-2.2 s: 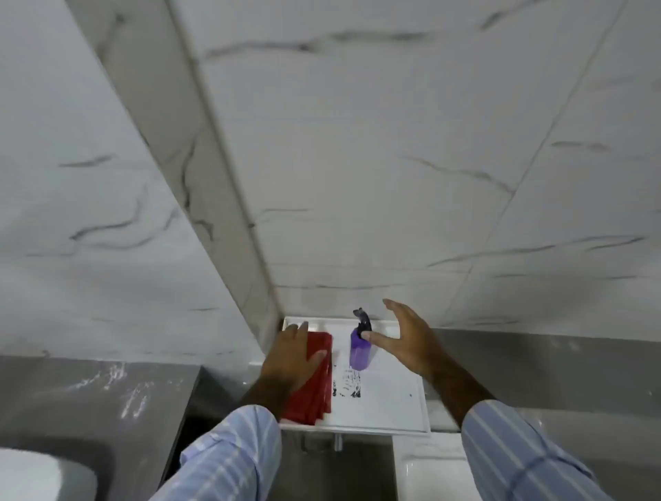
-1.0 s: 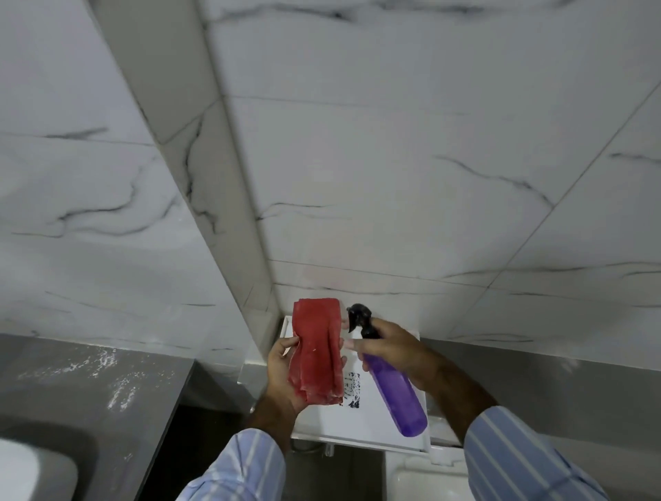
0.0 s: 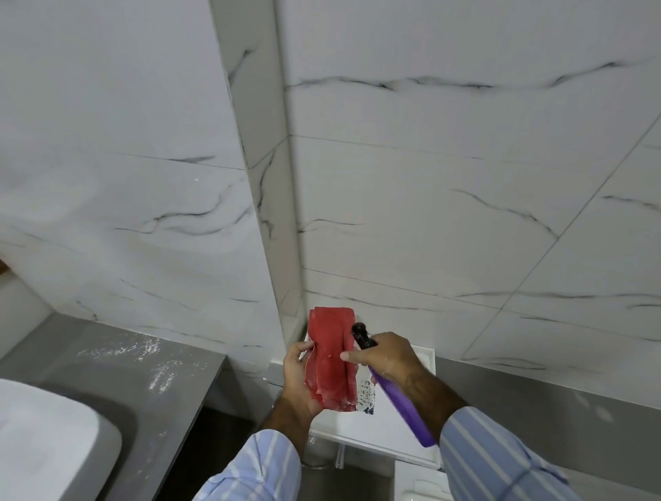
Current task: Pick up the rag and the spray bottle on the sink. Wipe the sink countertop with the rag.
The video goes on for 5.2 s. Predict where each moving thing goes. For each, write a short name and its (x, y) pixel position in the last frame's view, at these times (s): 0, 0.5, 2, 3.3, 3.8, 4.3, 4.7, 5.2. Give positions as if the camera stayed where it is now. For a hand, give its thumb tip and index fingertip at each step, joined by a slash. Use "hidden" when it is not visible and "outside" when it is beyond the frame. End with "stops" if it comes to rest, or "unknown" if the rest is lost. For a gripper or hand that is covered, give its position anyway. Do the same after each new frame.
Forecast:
red rag: (332, 358) (316, 367) (81, 341) (74, 346) (122, 355) (168, 366) (134, 392) (139, 422)
purple spray bottle: (398, 394) (376, 353) hidden hidden hidden hidden hidden hidden
left hand: (324, 345)/(346, 344) (304, 354)/(332, 355) (63, 356)/(65, 357) outside outside outside outside (1, 388)/outside
right hand: (340, 357)/(355, 356) (360, 342)/(367, 339) (121, 330)/(116, 324) (65, 359)/(72, 333) (119, 368)/(125, 344) (168, 380)/(173, 356) (135, 407)/(130, 381) (141, 444)/(130, 418)

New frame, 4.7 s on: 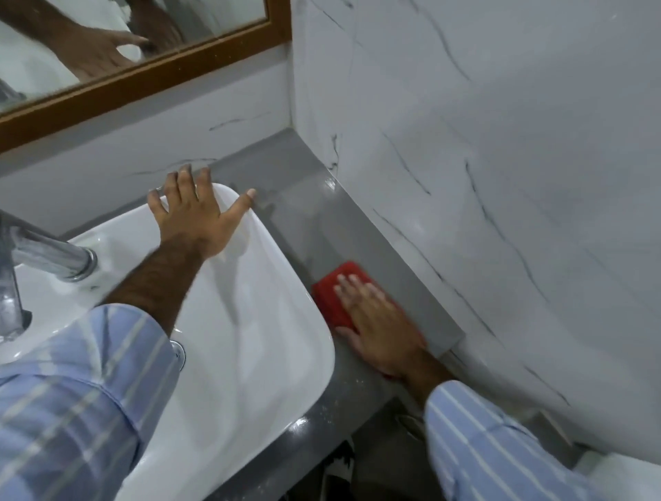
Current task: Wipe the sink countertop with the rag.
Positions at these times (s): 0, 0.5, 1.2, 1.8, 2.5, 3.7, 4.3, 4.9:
red rag: (351, 308) (348, 355) (373, 345) (281, 447) outside outside outside outside
left hand: (247, 192)/(201, 169) (246, 221)/(204, 194) outside/(102, 441) outside/(28, 487) outside unknown
right hand: (342, 321)/(346, 282) (337, 380)/(335, 336) (349, 343)/(376, 314) (256, 473)/(274, 426) outside outside outside outside

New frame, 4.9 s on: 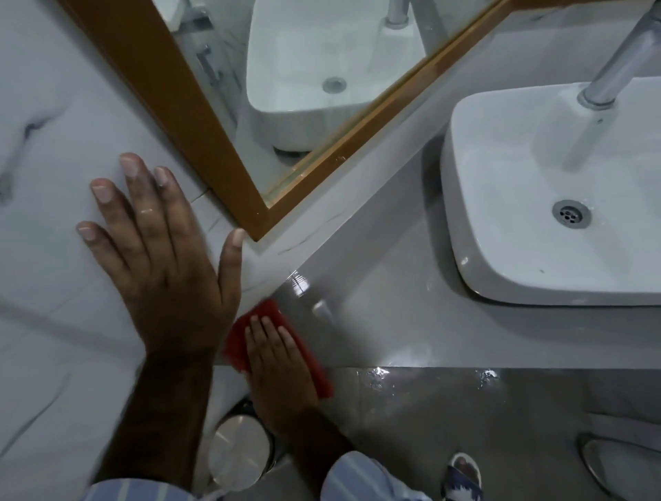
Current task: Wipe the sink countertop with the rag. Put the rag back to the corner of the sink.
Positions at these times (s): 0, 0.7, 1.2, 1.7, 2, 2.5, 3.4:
red rag: (275, 353) (347, 280) (396, 328) (416, 333) (442, 349) outside outside
left hand: (232, 226)/(152, 172) (230, 229)/(150, 174) (254, 265)/(189, 216) (384, 314)/(363, 289) (406, 332)/(399, 328) outside outside
right hand: (244, 371)/(250, 327) (313, 278)/(329, 247) (384, 355)/(362, 318) (449, 328)/(463, 319) (487, 350)/(500, 348) outside outside

